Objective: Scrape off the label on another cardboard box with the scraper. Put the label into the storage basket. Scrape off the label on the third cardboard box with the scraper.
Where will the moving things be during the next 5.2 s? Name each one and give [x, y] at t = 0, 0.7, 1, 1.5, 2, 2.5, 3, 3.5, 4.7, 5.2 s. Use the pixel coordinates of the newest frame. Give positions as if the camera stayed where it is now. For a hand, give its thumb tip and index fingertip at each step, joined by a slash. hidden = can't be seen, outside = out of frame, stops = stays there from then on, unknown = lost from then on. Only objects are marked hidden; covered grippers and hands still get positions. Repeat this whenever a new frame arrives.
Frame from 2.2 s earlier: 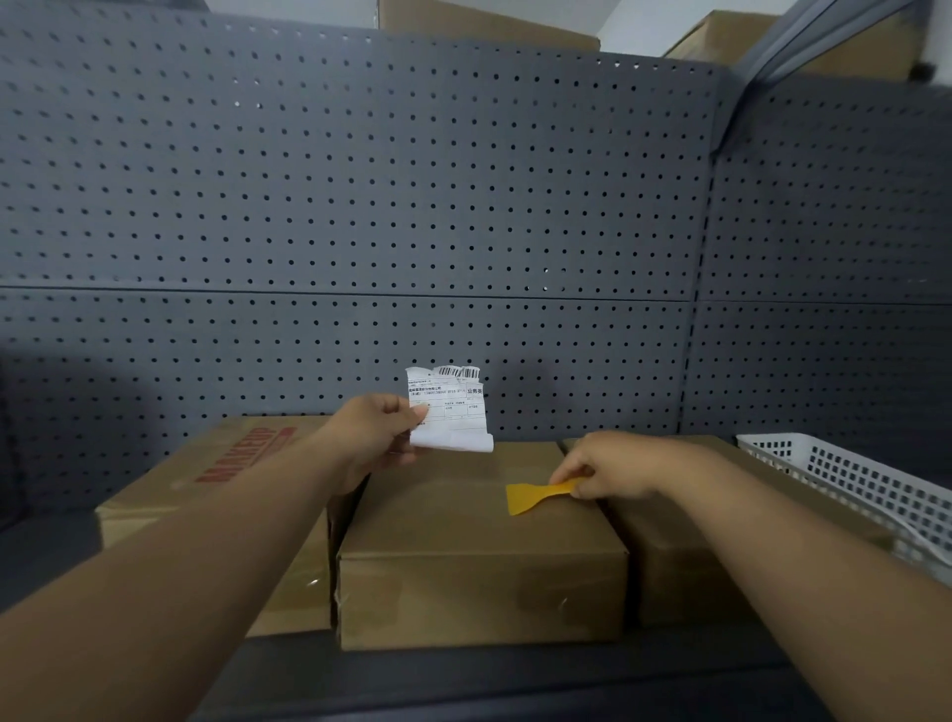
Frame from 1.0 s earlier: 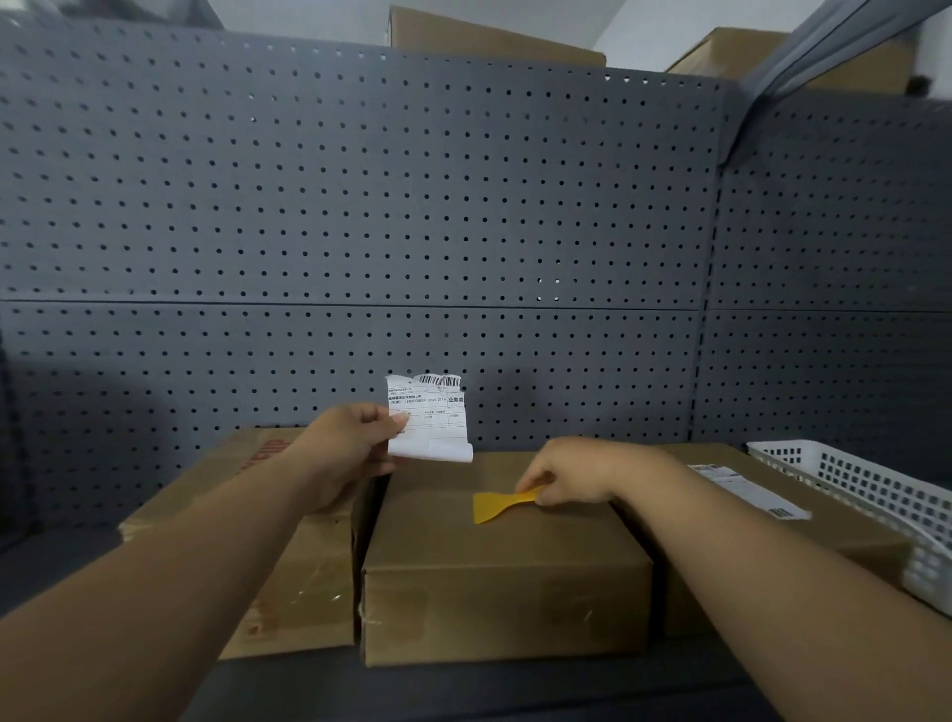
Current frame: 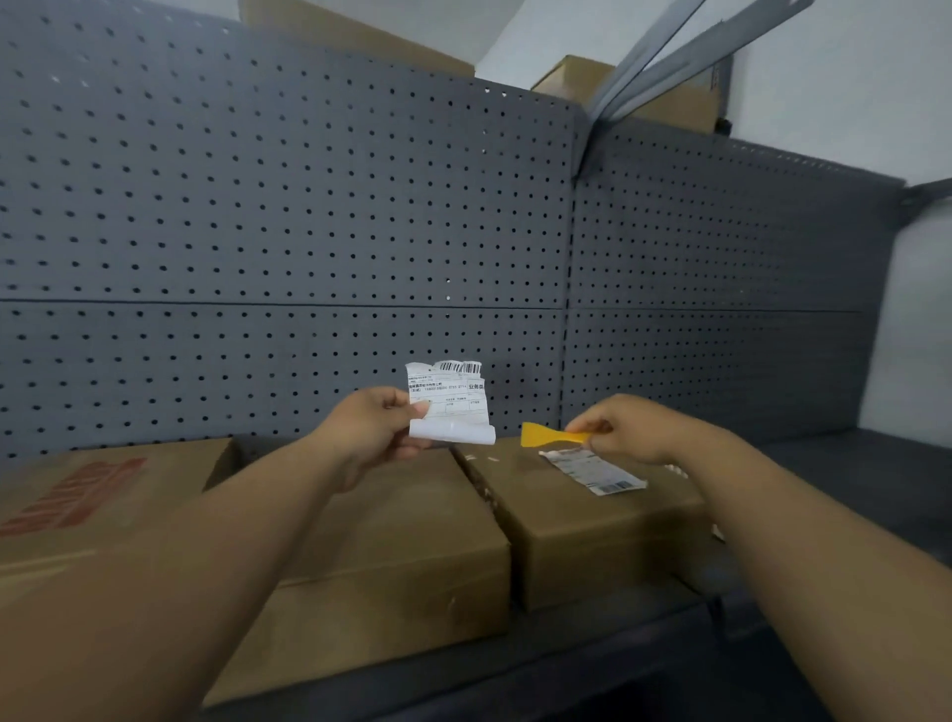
yellow plastic scraper: [552, 436] [731, 414] [755, 413] [764, 416] [740, 419] [732, 418] [702, 414] [636, 435] [609, 428] [616, 428]
white shipping label with curled bottom edge: [449, 402] [676, 398] [722, 405] [716, 416] [693, 428] [683, 456] [693, 461] hidden hidden hidden
left hand: [426, 404]/[428, 413] [629, 401]/[624, 409] [675, 409]/[663, 410] [678, 423]/[682, 432] [667, 432]/[663, 440] [647, 432]/[632, 440] [608, 391]/[595, 405] [550, 426]/[539, 438] [546, 454]/[535, 457] [548, 446]/[526, 452]
right hand: [582, 443]/[560, 439] [761, 422]/[734, 417] [787, 421]/[762, 415] [792, 423]/[768, 416] [768, 423]/[744, 418] [758, 422]/[736, 416] [725, 418]/[703, 418] [660, 436]/[639, 436] [630, 427]/[610, 427] [637, 427]/[617, 429]

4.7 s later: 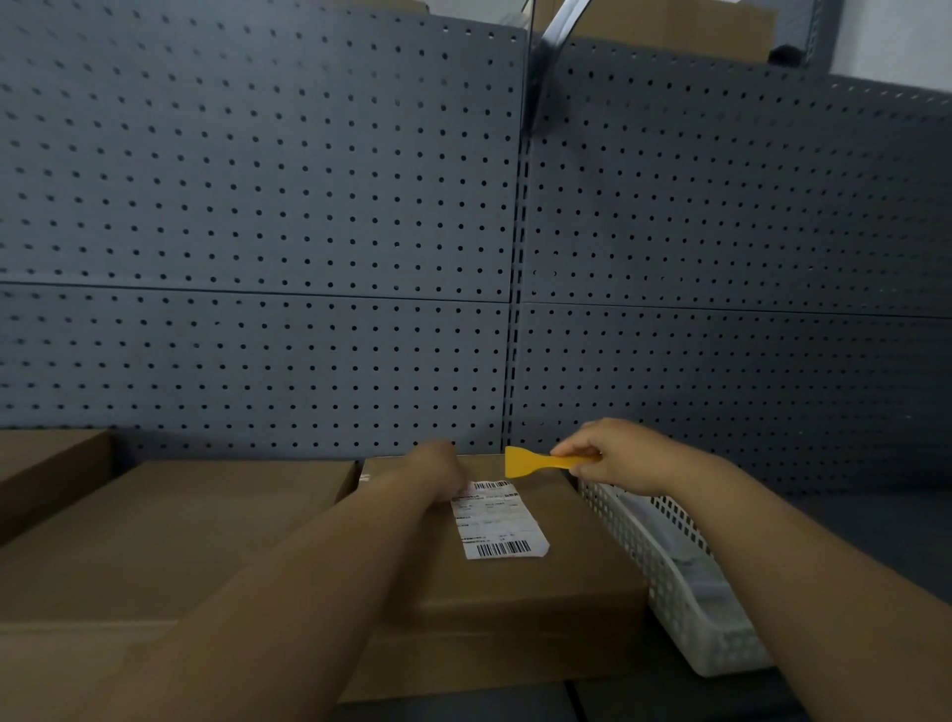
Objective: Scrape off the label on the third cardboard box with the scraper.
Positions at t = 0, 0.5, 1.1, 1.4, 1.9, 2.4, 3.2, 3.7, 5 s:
yellow plastic scraper: [538, 462] [550, 462] [555, 459] [558, 460] [565, 464] [567, 463] [576, 469] [578, 473] [562, 484]
white shipping label with crumpled corner: [497, 520] [497, 520] [498, 509] [499, 508] [501, 506] [503, 501] [506, 505] [509, 514] [443, 439]
left hand: [462, 483]/[450, 485] [465, 474]/[446, 477] [480, 483]/[464, 490] [475, 479]/[466, 486] [478, 492]/[468, 496] [471, 471]/[477, 474] [473, 472]/[477, 478] [475, 487]/[470, 500] [393, 446]/[402, 458]
right hand: [564, 464]/[542, 460] [577, 465]/[555, 463] [583, 462]/[561, 457] [587, 465]/[565, 457] [595, 468]/[571, 459] [600, 467]/[575, 461] [607, 479]/[582, 468] [609, 482]/[583, 476] [594, 489]/[572, 487]

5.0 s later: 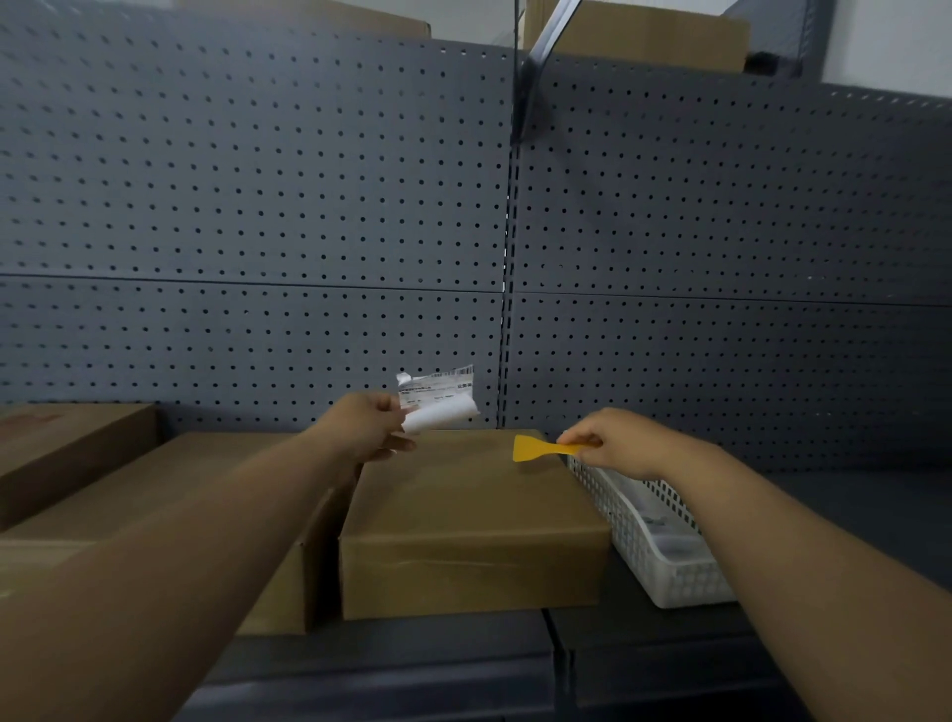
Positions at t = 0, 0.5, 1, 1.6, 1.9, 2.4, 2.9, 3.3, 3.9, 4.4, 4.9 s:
yellow plastic scraper: [544, 448] [492, 440] [491, 459] [478, 454] [462, 449] [446, 452] [448, 461] [471, 476] [488, 493] [499, 503] [499, 505]
white shipping label with crumpled corner: [437, 400] [369, 373] [333, 392] [362, 386] [372, 388] [380, 386] [387, 390] [392, 403] [378, 411] [365, 419] [353, 421]
left hand: [398, 413]/[405, 422] [331, 393]/[337, 395] [295, 406]/[302, 407] [327, 401]/[337, 401] [340, 403]/[350, 404] [348, 400]/[356, 401] [358, 405]/[364, 407] [363, 418]/[371, 424] [348, 424]/[357, 429] [331, 433]/[348, 438] [322, 436]/[329, 444]
right hand: [572, 452]/[554, 451] [515, 447]/[502, 451] [514, 463]/[505, 464] [503, 451]/[505, 459] [488, 445]/[481, 453] [470, 451]/[462, 456] [474, 458]/[463, 459] [494, 475]/[483, 471] [513, 492]/[501, 490] [524, 503]/[513, 503] [525, 507]/[515, 516]

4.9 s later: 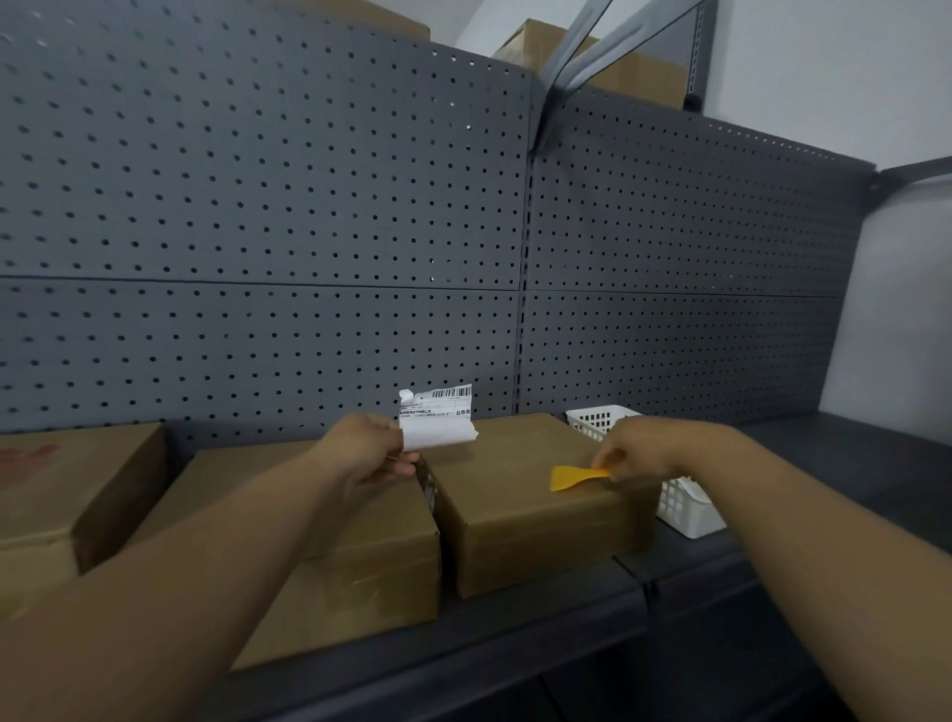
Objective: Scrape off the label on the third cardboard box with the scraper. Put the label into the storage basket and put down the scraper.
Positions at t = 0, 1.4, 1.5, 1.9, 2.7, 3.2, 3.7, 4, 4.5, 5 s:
yellow plastic scraper: [579, 475] [578, 425] [578, 425] [576, 421] [680, 389] [713, 397] [712, 407] [707, 408] [717, 427] [736, 468]
white shipping label with crumpled corner: [437, 417] [463, 411] [468, 416] [465, 418] [623, 394] [680, 422] [672, 445] [663, 454] [656, 466] [656, 466]
left hand: [406, 434]/[419, 440] [437, 433]/[449, 438] [442, 436]/[454, 441] [439, 440]/[451, 449] [586, 406]/[600, 413] [652, 424]/[649, 430] [664, 453]/[660, 443] [662, 443]/[643, 447] [637, 422]/[624, 425] [669, 424]/[647, 420]
right hand: [608, 472]/[591, 483] [608, 426]/[589, 421] [605, 428]/[587, 422] [605, 423]/[588, 418] [711, 396]/[694, 397] [742, 404]/[725, 403] [741, 414]/[724, 415] [736, 415]/[720, 416] [749, 437]/[746, 444] [761, 474]/[757, 473]

